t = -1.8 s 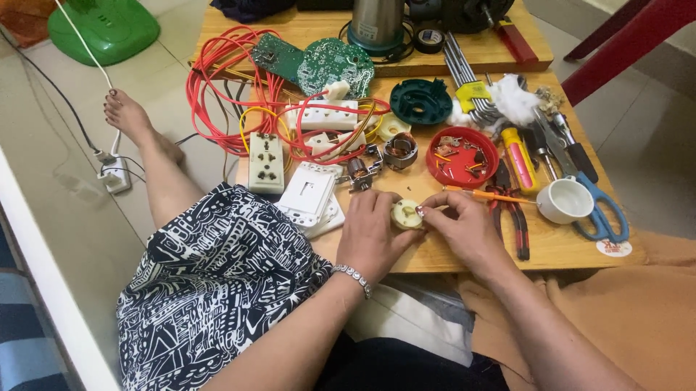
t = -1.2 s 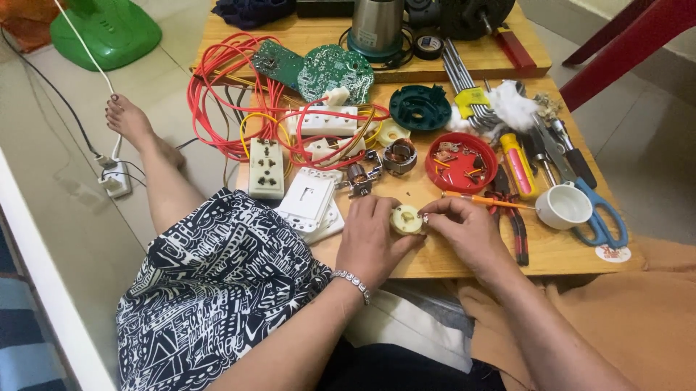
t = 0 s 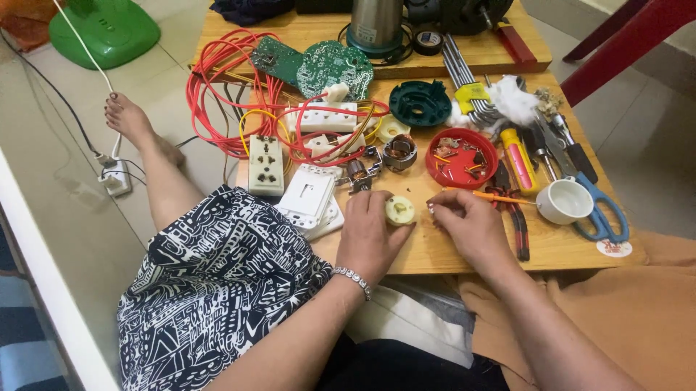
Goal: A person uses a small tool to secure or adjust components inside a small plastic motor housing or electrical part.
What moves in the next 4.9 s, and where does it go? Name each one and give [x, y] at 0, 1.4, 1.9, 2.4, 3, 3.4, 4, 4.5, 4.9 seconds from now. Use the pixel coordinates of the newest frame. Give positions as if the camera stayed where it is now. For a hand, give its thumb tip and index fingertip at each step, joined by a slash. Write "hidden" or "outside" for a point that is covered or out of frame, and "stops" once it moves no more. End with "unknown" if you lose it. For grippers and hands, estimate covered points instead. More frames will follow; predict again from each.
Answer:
right hand: [436, 213]/[431, 205] [428, 212]/[426, 206] [421, 216]/[426, 212] [426, 211]/[428, 212] [421, 212]/[422, 214] [415, 213]/[419, 216] [419, 208]/[419, 210] [409, 224]/[417, 204] [434, 202]/[427, 197]

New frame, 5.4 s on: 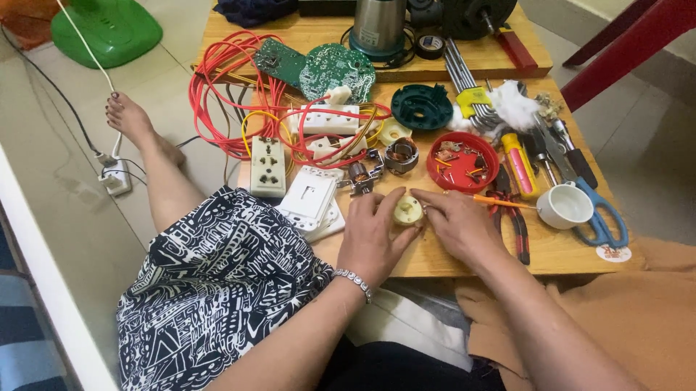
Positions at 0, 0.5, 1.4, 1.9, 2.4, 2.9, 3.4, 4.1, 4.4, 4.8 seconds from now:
right hand: [430, 210]/[413, 194] [433, 212]/[415, 197] [420, 207]/[421, 204] [430, 210]/[432, 209] [437, 208]/[440, 205] [445, 208]/[448, 187] [425, 213]/[435, 185] [426, 213]/[434, 186] [424, 217]/[432, 195] [422, 220]/[429, 197]

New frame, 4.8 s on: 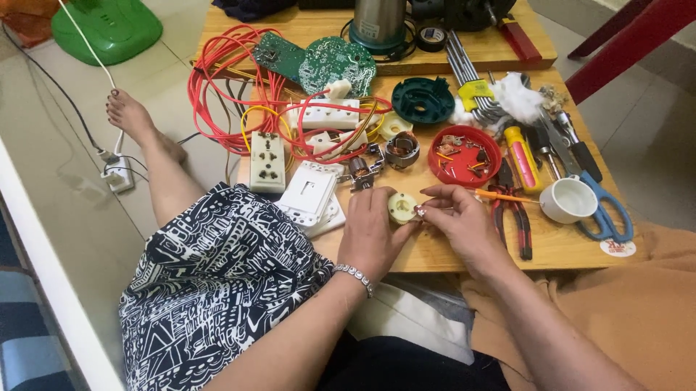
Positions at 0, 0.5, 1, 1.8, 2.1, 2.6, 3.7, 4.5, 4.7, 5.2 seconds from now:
left hand: [416, 226]/[392, 194] [418, 227]/[393, 195] [417, 228]/[393, 195] [416, 227]/[393, 195] [418, 226]/[393, 194] [414, 226]/[394, 192] [411, 226]/[397, 189] [409, 226]/[401, 188] [411, 223]/[396, 179] [409, 215]/[395, 176]
right hand: [421, 213]/[429, 191] [425, 209]/[428, 193] [422, 212]/[425, 194] [417, 213]/[425, 193] [424, 198]/[425, 195] [417, 210]/[422, 197] [416, 214]/[420, 194] [413, 222]/[417, 196] [413, 213]/[417, 196] [422, 215]/[417, 191]

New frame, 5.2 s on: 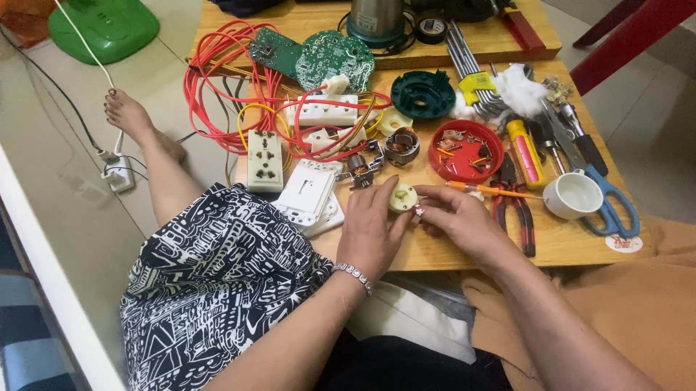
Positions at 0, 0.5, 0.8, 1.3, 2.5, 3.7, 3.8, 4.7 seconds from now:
left hand: [409, 215]/[394, 176] [406, 215]/[394, 176] [406, 218]/[399, 176] [403, 222]/[400, 179] [409, 224]/[396, 183] [408, 199]/[398, 182] [411, 204]/[400, 185] [413, 204]/[405, 190]

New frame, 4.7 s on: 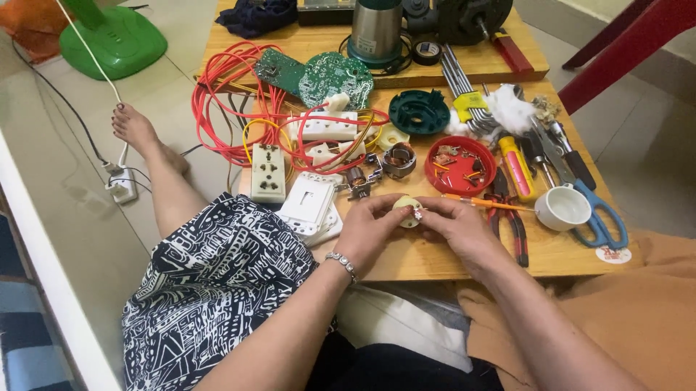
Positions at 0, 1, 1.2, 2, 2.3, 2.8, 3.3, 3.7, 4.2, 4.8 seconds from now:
round cream plastic housing: [408, 211] [399, 206] [401, 207] [398, 203] [396, 204] [396, 204] [396, 203] [390, 199] stops
thin orange screwdriver: [484, 202] [484, 202] [484, 202] [484, 196] [466, 202] [436, 208] [438, 219] [432, 217] [426, 224] [426, 226]
left hand: [410, 211]/[402, 198] [400, 200]/[392, 192] [403, 205]/[394, 195] [398, 200]/[389, 194] [394, 201]/[387, 194] [395, 203]/[387, 194] [397, 203]/[388, 194] [393, 199]/[383, 188] stops
right hand: [415, 215]/[416, 200] [430, 211]/[440, 196] [428, 215]/[438, 195] [439, 214]/[457, 214] [433, 218]/[446, 213] [435, 231]/[449, 196] [435, 229]/[434, 222] [436, 227]/[430, 222] [430, 237]/[427, 223] [427, 237]/[424, 227]

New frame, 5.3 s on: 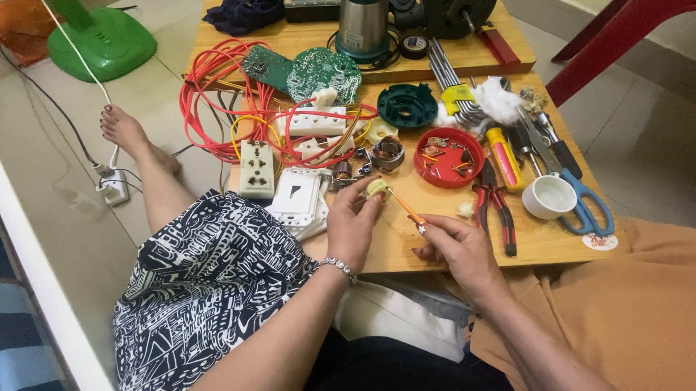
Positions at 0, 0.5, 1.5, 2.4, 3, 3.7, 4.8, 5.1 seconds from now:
right hand: [419, 230]/[417, 218] [418, 230]/[416, 219] [421, 229]/[417, 235] [415, 227]/[411, 226] [411, 233]/[413, 226] [421, 220]/[403, 227] [418, 216]/[399, 217] [406, 225]/[407, 218]

